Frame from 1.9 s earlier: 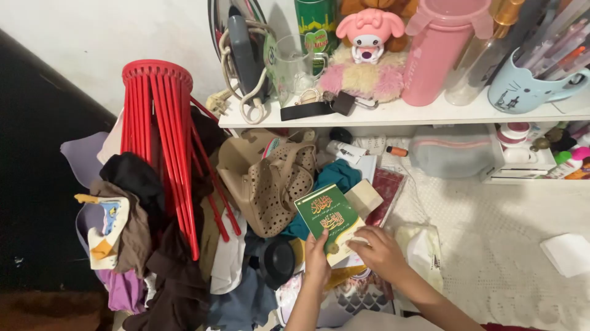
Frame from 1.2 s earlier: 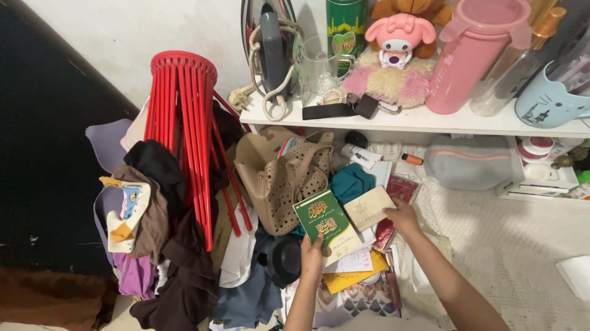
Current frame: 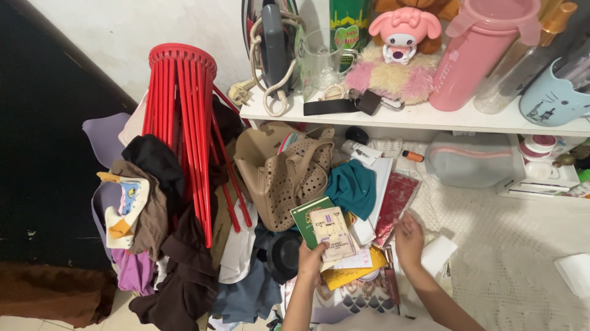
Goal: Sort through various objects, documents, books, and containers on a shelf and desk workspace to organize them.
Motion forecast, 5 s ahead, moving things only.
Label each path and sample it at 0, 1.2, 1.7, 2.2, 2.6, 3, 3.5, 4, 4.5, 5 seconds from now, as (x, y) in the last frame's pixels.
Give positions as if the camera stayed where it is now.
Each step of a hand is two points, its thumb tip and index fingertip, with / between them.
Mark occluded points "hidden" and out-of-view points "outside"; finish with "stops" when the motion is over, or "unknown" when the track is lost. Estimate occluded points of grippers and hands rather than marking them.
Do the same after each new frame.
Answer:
green booklet: (308, 221) (309, 219) (330, 217) (346, 216) (379, 205) (464, 221) (543, 264) (535, 261) stops
small beige booklet: (333, 234) (333, 234) (353, 238) (370, 238) (409, 230) (496, 250) (563, 297) (562, 287) stops
white paper stack with red circle: (378, 184) (381, 205) (425, 228) (427, 227) (487, 237) (577, 286) outside (583, 258) stops
left hand: (327, 244)/(323, 232) (327, 245)/(325, 233) (346, 246)/(344, 234) (362, 246)/(361, 233) (397, 240)/(393, 224) (483, 260)/(477, 241) (559, 297)/(538, 277) (538, 287)/(531, 258) (348, 231)/(329, 212) (337, 208)/(333, 201)
right hand: (393, 222)/(401, 211) (398, 216)/(399, 219) (461, 241)/(459, 244) (440, 238)/(438, 235) (499, 248)/(483, 242) outside/(581, 294) (581, 309)/(576, 302) outside (433, 221)/(440, 201) (384, 195)/(385, 194)

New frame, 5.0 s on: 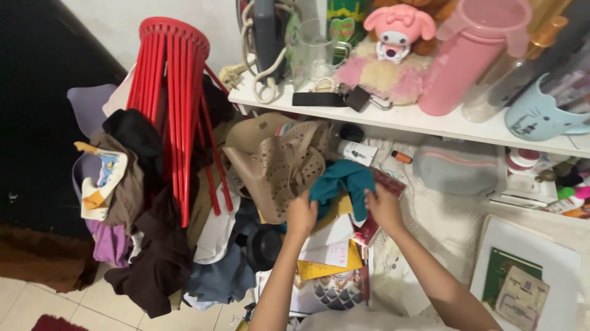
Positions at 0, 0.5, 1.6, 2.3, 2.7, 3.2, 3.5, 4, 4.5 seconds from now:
teal cloth: (342, 184) (345, 187) (90, 146) (86, 160) stops
tan perforated bag: (277, 165) (277, 165) (277, 165) (277, 165) (283, 182) (294, 182) (314, 201) (336, 251) outside
left hand: (315, 200)/(312, 193) (341, 184)/(347, 174) (68, 152)/(66, 131) (130, 177)/(80, 167) (276, 202)/(246, 196) (281, 205)/(273, 198) (303, 236)/(302, 228) (301, 308)/(301, 303) outside
right hand: (364, 191)/(365, 191) (343, 198)/(358, 168) (116, 131)/(94, 98) (170, 158)/(157, 137) (313, 162)/(314, 147) (323, 170)/(331, 160) (357, 174)/(359, 159) (358, 170)/(349, 164) (286, 270)/(276, 263)

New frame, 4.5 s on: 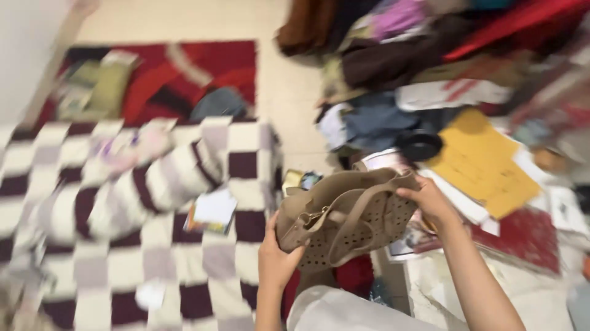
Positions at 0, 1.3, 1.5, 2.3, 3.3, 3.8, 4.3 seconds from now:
tan perforated bag: (346, 217) (254, 271) (254, 271) (254, 271) hidden hidden hidden
yellow paper folders: (481, 163) (481, 163) (481, 163) (481, 163) (487, 143) (488, 177) (498, 184)
left hand: (304, 241)/(279, 211) (257, 324)/(250, 316) (257, 299)/(250, 290) (376, 187)/(374, 175) (459, 122)/(459, 113) (468, 143)/(468, 129) (503, 139)/(501, 141)
right hand: (397, 191)/(394, 180) (307, 257)/(302, 249) (308, 241)/(305, 224) (450, 191)/(473, 172) (503, 200)/(508, 200) (490, 236)/(493, 234) (488, 232)/(482, 232)

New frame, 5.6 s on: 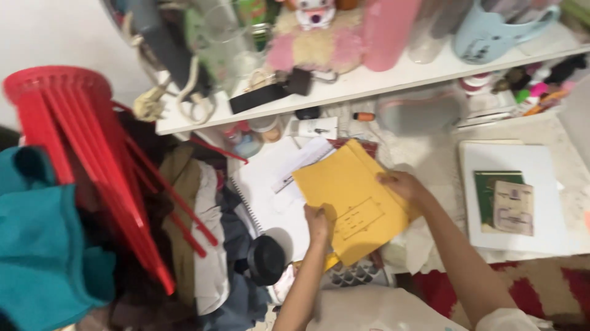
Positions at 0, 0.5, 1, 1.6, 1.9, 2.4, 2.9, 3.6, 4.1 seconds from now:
yellow paper folders: (355, 200) (435, 191) (515, 193) (517, 188) (517, 188) (517, 188) (517, 188) hidden hidden
white spiral sketchbook: (269, 198) (269, 198) (269, 198) (269, 198) (299, 197) (309, 192) (418, 181) (529, 202) (531, 193)
round black bowl: (265, 260) (265, 260) (265, 260) (265, 260) (272, 243) (269, 234) (278, 242) stops
left hand: (322, 205)/(317, 197) (415, 180)/(403, 162) (552, 205)/(525, 176) (318, 219)/(308, 210) (294, 236)/(267, 225) (280, 229)/(268, 217) (349, 216)/(343, 202) (488, 215)/(473, 209) (542, 249)/(528, 226)
right hand: (377, 178)/(381, 182) (493, 190)/(486, 178) (576, 201)/outside (402, 173)/(399, 159) (338, 199)/(347, 200) (343, 191)/(340, 184) (475, 214)/(469, 209) (581, 236)/(585, 233) (575, 205)/(589, 190)

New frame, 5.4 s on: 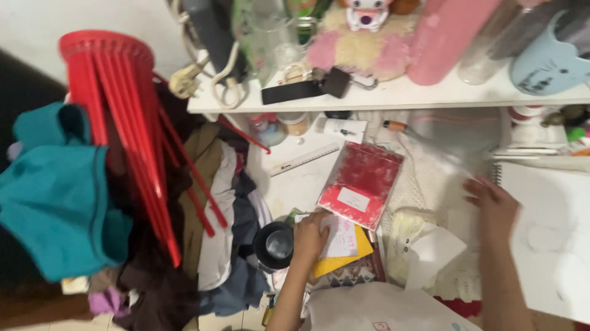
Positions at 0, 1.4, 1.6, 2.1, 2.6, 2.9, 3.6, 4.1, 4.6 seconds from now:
loose white paper sheet: (452, 154) (551, 237) (561, 236) (561, 236) (561, 236) (561, 236) hidden hidden hidden
red book in plastic cover: (361, 184) (361, 184) (358, 181) (360, 184) (385, 185) (472, 202) (507, 229) (538, 221) (538, 221)
group photo in plastic sleeve: (348, 274) (348, 274) (348, 274) (348, 274) (348, 274) (348, 274) (348, 274) (348, 274) (334, 282)
left hand: (328, 227)/(325, 214) (470, 213)/(466, 196) (400, 199)/(391, 186) (338, 198)/(330, 189) (371, 193)/(355, 203) (462, 217)/(444, 216) (523, 218)/(511, 234) (323, 260)/(318, 254) (307, 280)/(316, 275)
right hand: (479, 187)/(471, 181) (516, 232)/(520, 217) (468, 210)/(466, 198) (386, 199)/(385, 185) (424, 185)/(419, 183) (546, 209)/(540, 204) (585, 236)/outside (400, 223)/(396, 201) (334, 244)/(325, 210)

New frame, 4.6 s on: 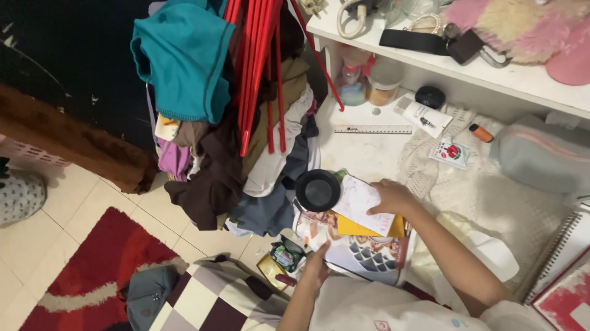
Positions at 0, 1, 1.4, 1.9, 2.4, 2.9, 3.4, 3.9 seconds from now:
group photo in plastic sleeve: (355, 246) (353, 183) (372, 161) outside outside outside stops
handwritten note with yellow envelope: (367, 208) (451, 166) (530, 211) outside outside outside stops
pale yellow tissue pack: (470, 253) (470, 253) (470, 253) (470, 253) (470, 253) (470, 253) (475, 245) (504, 235)
left hand: (327, 236)/(335, 237) (347, 190)/(345, 186) (350, 187)/(350, 175) (563, 285)/(564, 270) outside (580, 289)/outside (460, 248)/(462, 233) (472, 224)/(474, 226)
right hand: (368, 215)/(371, 183) (451, 173)/(459, 170) (549, 233)/(536, 212) outside outside outside (584, 295)/outside (506, 258)/(510, 245)

